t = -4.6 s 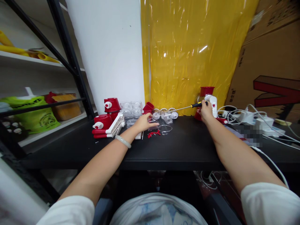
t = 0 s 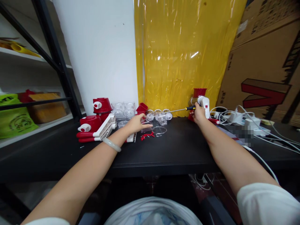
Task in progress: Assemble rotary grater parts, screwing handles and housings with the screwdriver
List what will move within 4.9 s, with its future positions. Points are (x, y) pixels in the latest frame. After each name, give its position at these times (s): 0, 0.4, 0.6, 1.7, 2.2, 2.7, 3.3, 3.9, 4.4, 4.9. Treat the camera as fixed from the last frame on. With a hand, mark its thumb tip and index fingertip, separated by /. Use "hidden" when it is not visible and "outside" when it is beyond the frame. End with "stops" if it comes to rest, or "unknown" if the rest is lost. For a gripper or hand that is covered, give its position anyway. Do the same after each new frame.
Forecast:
black and yellow screwdriver: (185, 109) (184, 108) (184, 108) (186, 109) (188, 110) (178, 115) (169, 123) hidden hidden hidden
clear plastic grater housing: (155, 126) (155, 126) (155, 126) (155, 125) (155, 125) (155, 125) (155, 125) (155, 125) (155, 119) (155, 115)
small clear plastic part: (162, 120) (162, 120) (162, 120) (162, 120) (162, 120) (162, 120) (162, 120) (163, 119) (165, 118) (166, 115)
left hand: (152, 126)/(146, 120) (152, 126)/(147, 120) (152, 126)/(146, 121) (152, 126)/(147, 121) (152, 126)/(147, 120) (152, 126)/(147, 120) (153, 126)/(147, 120) (153, 126)/(148, 120) (152, 113)/(147, 106) (149, 107)/(140, 105)
right hand: (195, 102)/(196, 106) (196, 102)/(197, 106) (196, 103)/(196, 105) (196, 101)/(198, 103) (199, 103)/(203, 104) (181, 110)/(186, 110) (175, 126)/(176, 122) (165, 124)/(162, 111) (166, 113)/(164, 111) (171, 106)/(163, 111)

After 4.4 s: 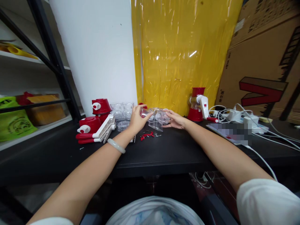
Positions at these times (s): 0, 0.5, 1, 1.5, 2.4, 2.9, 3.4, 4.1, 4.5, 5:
clear plastic grater housing: (154, 119) (154, 115) (150, 113) (150, 114) (148, 113) (148, 113) (147, 115) (146, 116) (146, 117) (152, 107)
small clear plastic part: (164, 117) (165, 115) (163, 114) (162, 115) (160, 113) (159, 113) (158, 114) (158, 115) stops
left hand: (151, 113)/(146, 107) (148, 107)/(139, 105) (144, 105)/(135, 104) (142, 105)/(136, 104) (138, 102)/(133, 104) (137, 102)/(132, 104) (137, 102)/(133, 106) (137, 102)/(136, 106) (139, 101)/(134, 103) (156, 120)/(143, 100)
right hand: (165, 113)/(163, 111) (169, 106)/(162, 111) (164, 110)/(162, 108) (162, 117)/(163, 110) (161, 115)/(161, 108) (161, 111)/(161, 107) (157, 123)/(158, 105) (157, 124)/(158, 108) (155, 128)/(157, 112) (152, 122)/(157, 115)

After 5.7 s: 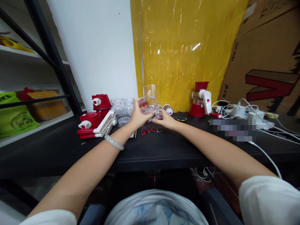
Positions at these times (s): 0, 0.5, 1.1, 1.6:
clear plastic grater housing: (149, 103) (145, 99) (139, 94) (129, 89)
small clear plastic part: (158, 113) (157, 115) (160, 116) (161, 119)
left hand: (154, 114)/(144, 98) (151, 109)/(139, 94) (144, 102)/(131, 92) (127, 91)/(118, 87)
right hand: (151, 121)/(155, 112) (152, 124)/(155, 108) (156, 124)/(157, 111) (159, 126)/(159, 114)

